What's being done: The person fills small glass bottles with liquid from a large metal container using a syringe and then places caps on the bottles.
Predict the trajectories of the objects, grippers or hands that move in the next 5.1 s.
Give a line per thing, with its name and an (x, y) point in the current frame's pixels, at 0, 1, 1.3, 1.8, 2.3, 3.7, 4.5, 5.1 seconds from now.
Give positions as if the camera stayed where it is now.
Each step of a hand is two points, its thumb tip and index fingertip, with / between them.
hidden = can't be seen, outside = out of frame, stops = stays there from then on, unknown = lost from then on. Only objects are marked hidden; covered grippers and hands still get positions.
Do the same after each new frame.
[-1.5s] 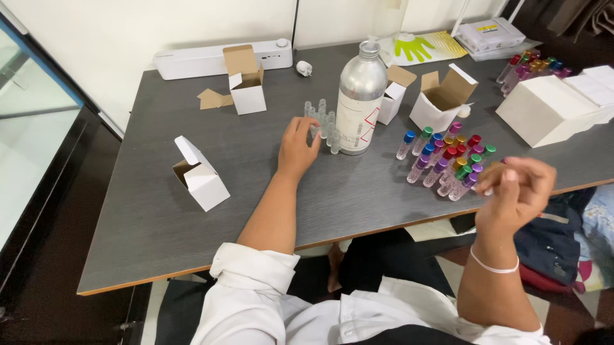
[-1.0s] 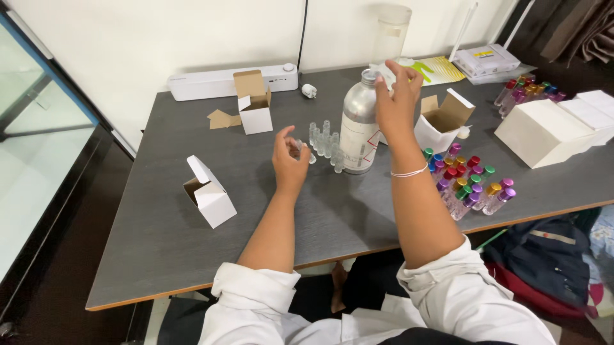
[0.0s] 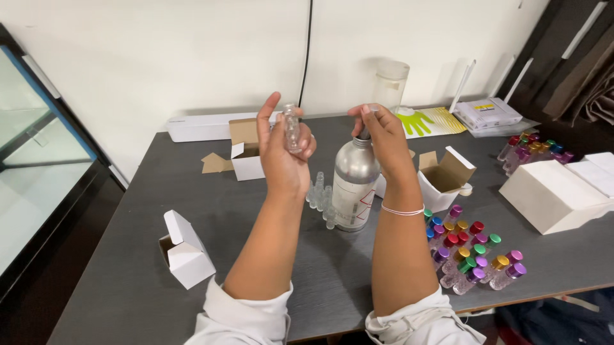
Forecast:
small clear glass bottle: (292, 129) (275, 132) (275, 133) (282, 133) (331, 143) (337, 152) (328, 148) (324, 145)
clear plastic syringe: (368, 122) (371, 113) (371, 113) (403, 111) (501, 156) (463, 147) (464, 143) (374, 115)
left hand: (279, 117)/(277, 96) (265, 119)/(264, 101) (265, 119)/(264, 101) (274, 121)/(280, 105) (337, 150)/(340, 135) (339, 159)/(352, 143) (331, 154)/(342, 138) (334, 148)/(336, 130)
right hand: (368, 107)/(352, 110) (373, 100)/(360, 107) (375, 97)/(362, 105) (439, 98)/(418, 86) (581, 183)/(548, 147) (534, 143)/(517, 121) (523, 147)/(505, 134) (387, 101)/(382, 85)

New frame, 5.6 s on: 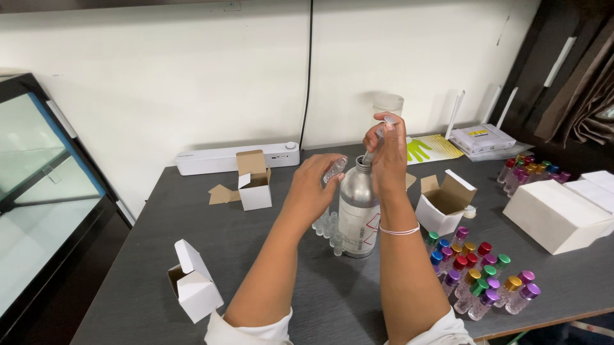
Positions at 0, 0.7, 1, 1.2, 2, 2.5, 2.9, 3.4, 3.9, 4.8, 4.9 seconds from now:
clear plastic syringe: (378, 139) (400, 138) (448, 150) (477, 162) (475, 167) (466, 166) (463, 166) (476, 168) (440, 152) (390, 143) (384, 144)
right hand: (390, 125)/(379, 116) (426, 129)/(412, 109) (498, 161)/(468, 122) (546, 175)/(496, 153) (554, 173)/(506, 162) (535, 167)/(507, 149) (521, 165)/(513, 144) (548, 175)/(526, 155) (487, 149)/(467, 136) (406, 132)/(400, 118) (398, 132)/(392, 117)

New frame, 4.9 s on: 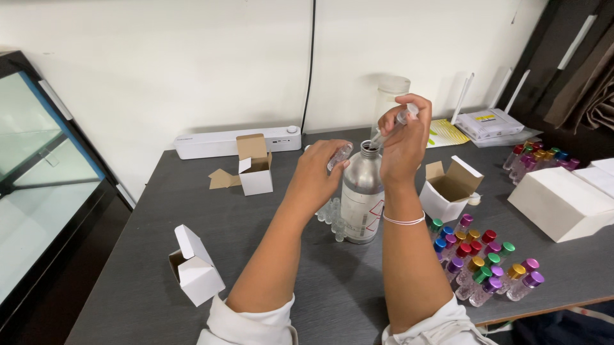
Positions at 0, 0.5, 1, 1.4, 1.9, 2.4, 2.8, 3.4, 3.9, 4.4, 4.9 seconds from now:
clear plastic syringe: (393, 127) (385, 128) (387, 127) (387, 127) (389, 126) (391, 125) (391, 126) (444, 129) (518, 169) (512, 164) (492, 158)
right hand: (409, 114)/(402, 98) (401, 111)/(403, 90) (408, 108)/(402, 89) (409, 108)/(398, 89) (409, 110)/(384, 100) (410, 109)/(380, 118) (410, 109)/(379, 120) (490, 131)/(442, 123) (611, 198)/(550, 178) (602, 184)/(531, 171) (576, 164)/(534, 135)

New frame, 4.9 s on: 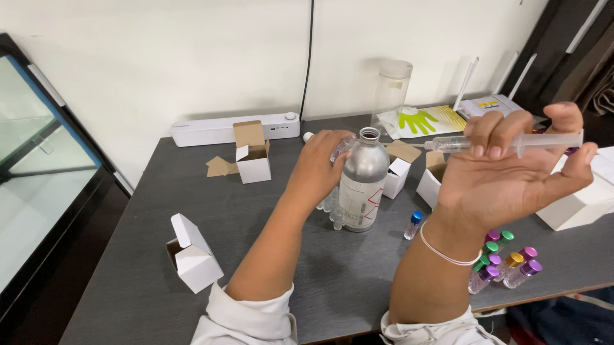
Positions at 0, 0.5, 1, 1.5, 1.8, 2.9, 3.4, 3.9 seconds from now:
small clear glass bottle: (342, 149) (343, 148) (339, 147) (326, 144) (318, 144) (303, 145) (303, 146) (312, 148)
clear plastic syringe: (497, 143) (491, 144) (500, 142) (482, 129) (432, 114) (383, 123) (383, 123) (422, 119)
left hand: (345, 154)/(352, 137) (345, 155)/(352, 137) (342, 152)/(350, 136) (331, 150)/(336, 132) (323, 149)/(329, 130) (310, 148)/(314, 131) (310, 150)/(314, 132) (319, 152)/(322, 136)
right hand: (586, 149)/(543, 118) (569, 142)/(550, 119) (580, 150)/(561, 123) (543, 131)/(518, 114) (465, 108)/(452, 93) (402, 102)/(391, 105) (403, 101)/(396, 89) (445, 109)/(441, 92)

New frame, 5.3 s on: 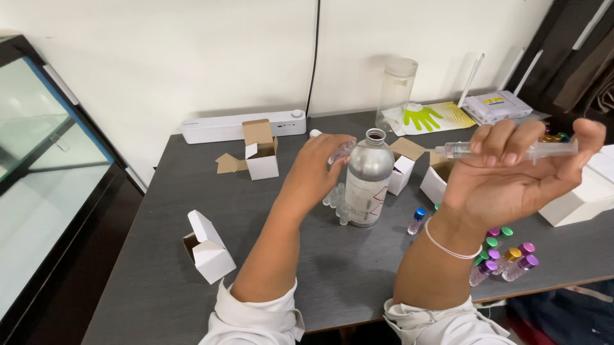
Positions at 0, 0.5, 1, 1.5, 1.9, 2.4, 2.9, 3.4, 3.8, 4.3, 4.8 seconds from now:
small clear glass bottle: (342, 151) (341, 153) (321, 138) (322, 137) (323, 137) (323, 139) (333, 144) (347, 154) stops
clear plastic syringe: (504, 150) (495, 147) (473, 131) (401, 117) (386, 121) (391, 119) (499, 142) (502, 159) (498, 160) (497, 161) (496, 153)
left hand: (346, 158)/(354, 141) (345, 159)/(353, 142) (326, 143)/(330, 126) (330, 143)/(328, 128) (330, 144)/(328, 129) (331, 145)/(328, 131) (339, 150)/(340, 133) (354, 159)/(355, 142) (355, 160)/(357, 144) stops
right hand: (577, 156)/(569, 131) (569, 151)/(593, 120) (530, 134)/(512, 110) (413, 101)/(407, 94) (398, 102)/(393, 85) (405, 102)/(390, 84) (555, 158)/(548, 113) (569, 177)/(530, 182) (569, 181)/(530, 188) (565, 174)/(534, 181) (559, 170)/(526, 168)

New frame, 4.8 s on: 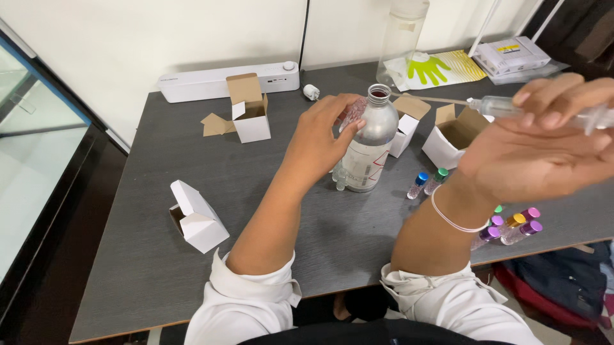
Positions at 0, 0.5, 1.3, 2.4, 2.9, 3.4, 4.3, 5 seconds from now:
small clear glass bottle: (353, 113) (351, 112) (326, 170) (325, 180) (331, 185) (329, 189) (325, 185) (326, 185)
clear plastic syringe: (539, 112) (401, 69) (401, 105) hidden hidden hidden hidden hidden
left hand: (359, 122)/(362, 104) (359, 120)/(361, 105) (334, 168)/(333, 171) (343, 176)/(334, 166) (348, 178)/(345, 189) (347, 179)/(340, 205) (340, 177)/(351, 179) (344, 178)/(352, 182)
right hand: outside/(575, 132) (430, 39)/(413, 42) (417, 120)/(390, 120) (405, 107)/(410, 109) unknown

